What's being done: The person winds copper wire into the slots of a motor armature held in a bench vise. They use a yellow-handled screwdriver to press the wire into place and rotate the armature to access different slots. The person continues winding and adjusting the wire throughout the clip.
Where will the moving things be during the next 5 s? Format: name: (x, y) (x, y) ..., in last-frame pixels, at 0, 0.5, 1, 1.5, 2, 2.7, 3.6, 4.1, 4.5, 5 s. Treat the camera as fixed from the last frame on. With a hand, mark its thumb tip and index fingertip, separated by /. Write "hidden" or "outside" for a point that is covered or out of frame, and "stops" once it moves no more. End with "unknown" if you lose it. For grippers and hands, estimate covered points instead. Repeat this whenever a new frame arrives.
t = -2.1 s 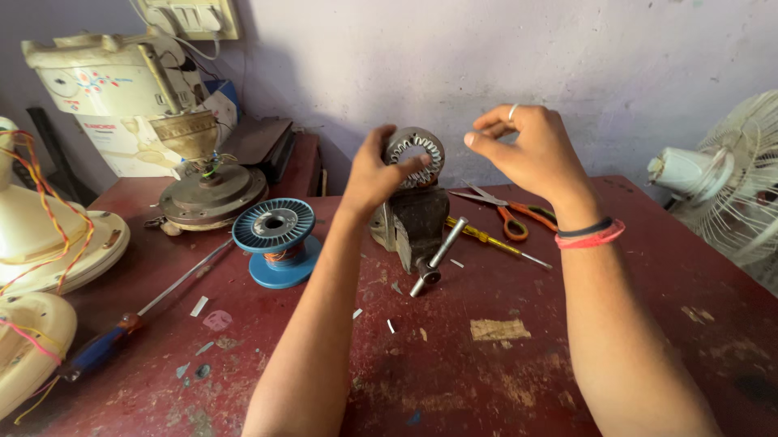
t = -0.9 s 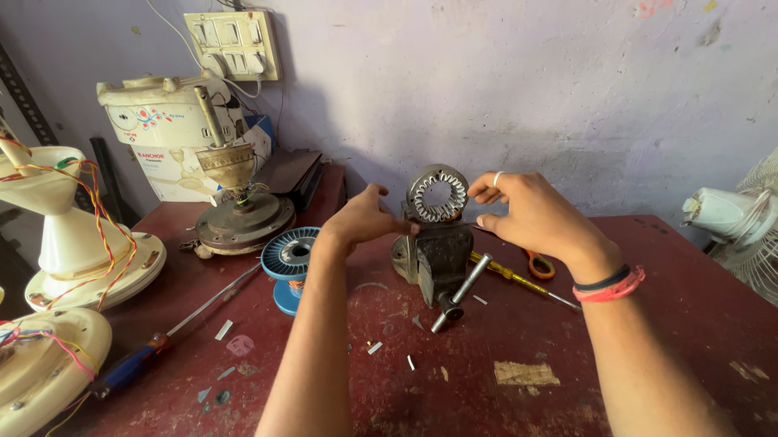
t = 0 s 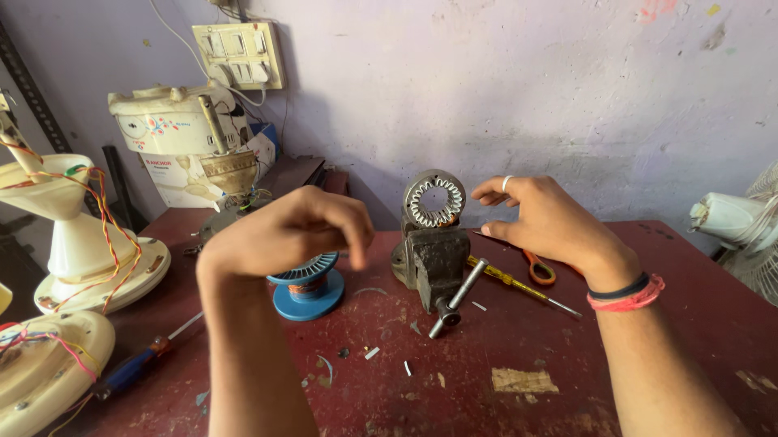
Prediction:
thin copper winding wire: (450, 227) (450, 222) (478, 201) (453, 218) (458, 228) (461, 242) (454, 235) (448, 231) (458, 223) (451, 223)
left hand: (345, 255)/(361, 261) (294, 220)/(302, 204) (265, 213)/(262, 213) (368, 203)/(353, 158) (453, 224)/(439, 189) (456, 230)/(444, 195) (458, 233)/(439, 189) (452, 230)/(444, 194) (444, 229)/(442, 196) (445, 220)/(443, 196)
right hand: (484, 228)/(475, 196) (531, 202)/(534, 194) (665, 115)/(674, 103) outside (464, 242)/(467, 214) (469, 259)/(470, 255) (464, 227)/(461, 231) (450, 215)/(454, 214) (469, 219)/(467, 213) (453, 221)/(447, 212)

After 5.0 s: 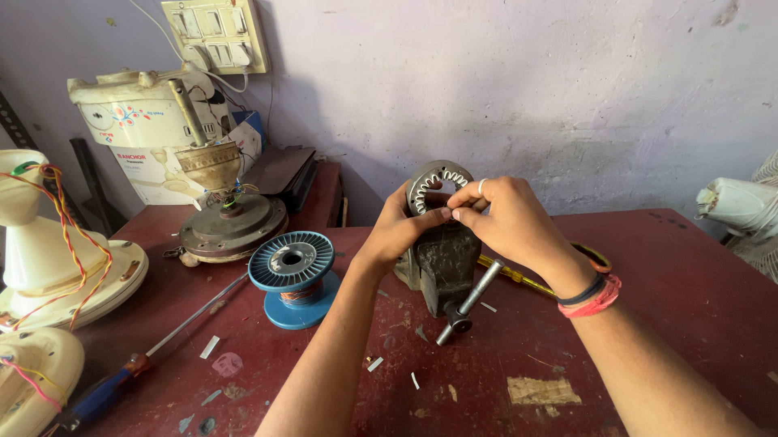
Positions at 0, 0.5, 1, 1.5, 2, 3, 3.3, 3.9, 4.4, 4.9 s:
left hand: (447, 213)/(443, 187) (444, 212)/(445, 189) (440, 210)/(441, 187) (441, 209)/(446, 193) (435, 216)/(443, 192) (447, 230)/(441, 197) (447, 228)/(443, 199) (433, 221)/(445, 199) (455, 226)/(447, 206) (453, 226)/(445, 207)
right hand: (457, 214)/(450, 205) (467, 207)/(467, 202) (461, 204)/(457, 197) (466, 215)/(466, 204) (467, 214)/(464, 207) (451, 208)/(450, 202) (452, 212)/(452, 204) (453, 215)/(453, 206) (467, 233)/(467, 218) (469, 223)/(470, 216)

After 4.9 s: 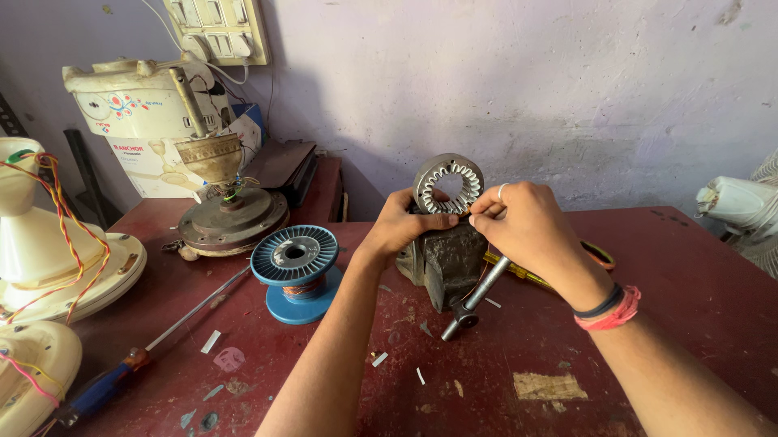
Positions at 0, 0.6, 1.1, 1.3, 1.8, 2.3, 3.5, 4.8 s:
right hand: (473, 219)/(474, 211) (485, 228)/(485, 221) (491, 230)/(490, 228) (491, 233)/(490, 232) (490, 233)/(490, 230) (497, 241)/(494, 242) (477, 248)/(478, 247) (475, 211)/(462, 200)

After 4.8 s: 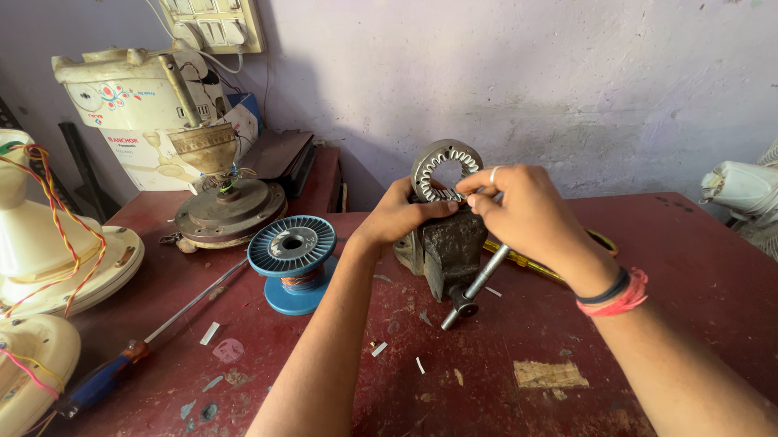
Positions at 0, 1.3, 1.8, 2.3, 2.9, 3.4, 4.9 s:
left hand: (453, 207)/(449, 195) (454, 215)/(448, 191) (441, 210)/(441, 182) (425, 208)/(446, 189) (447, 208)/(441, 173) (453, 206)/(444, 183) (454, 209)/(447, 189)
right hand: (475, 200)/(462, 188) (482, 211)/(479, 199) (462, 205)/(456, 197) (473, 206)/(460, 205) (474, 207)/(466, 202) (468, 204)/(460, 189) (474, 203)/(475, 200)

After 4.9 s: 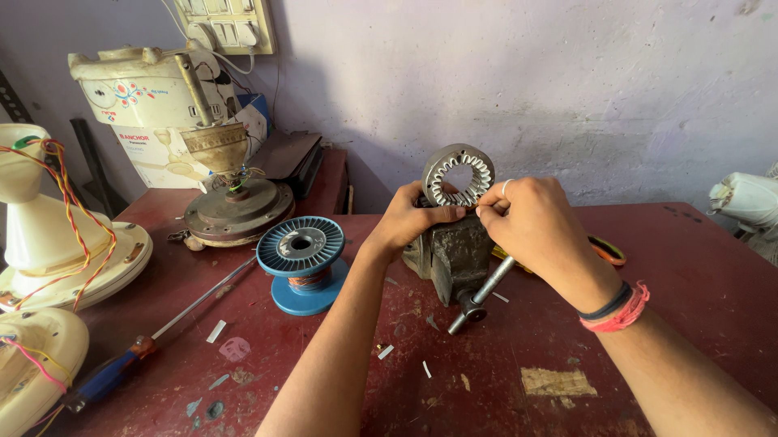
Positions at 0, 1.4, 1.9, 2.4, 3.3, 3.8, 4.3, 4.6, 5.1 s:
yellow-handled screwdriver: (534, 264) (534, 264) (534, 264) (534, 264) (534, 264) (534, 264) (534, 264) (534, 264) (565, 189)
left hand: (462, 213)/(454, 194) (460, 213)/(457, 197) (455, 215)/(446, 172) (454, 214)/(448, 177) (452, 214)/(447, 189) (454, 212)/(444, 193) stops
right hand: (483, 208)/(483, 205) (492, 225)/(496, 226) (468, 200)/(468, 156) (463, 208)/(466, 169) (465, 210)/(467, 170) (467, 208)/(469, 176) (471, 211)/(466, 174) (510, 224)/(506, 226) (550, 184)/(554, 193)

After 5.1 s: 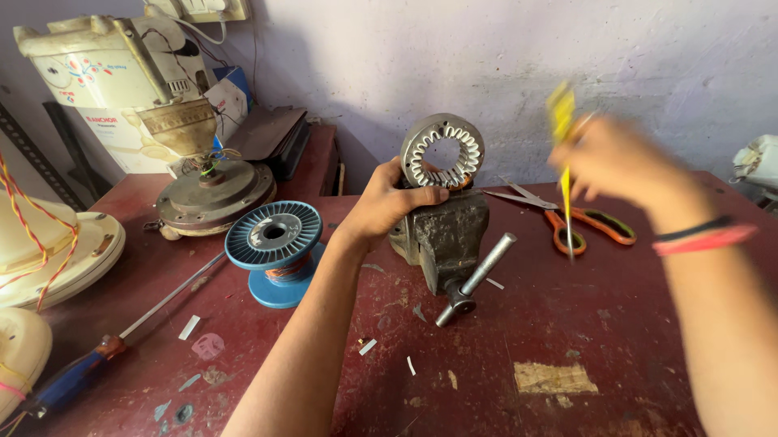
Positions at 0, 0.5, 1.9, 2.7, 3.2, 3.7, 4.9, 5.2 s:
yellow-handled screwdriver: (564, 164) hidden (530, 117) (523, 124) (522, 126) (592, 109) (532, 264) (532, 264)
right hand: (554, 156)/(559, 165) (524, 97)/(557, 26) (496, 130)/(511, 108) (503, 140)/(508, 105) (505, 139)/(504, 125) (566, 88)/(578, 86) (455, 183)/(457, 132) (457, 185)/(458, 145)

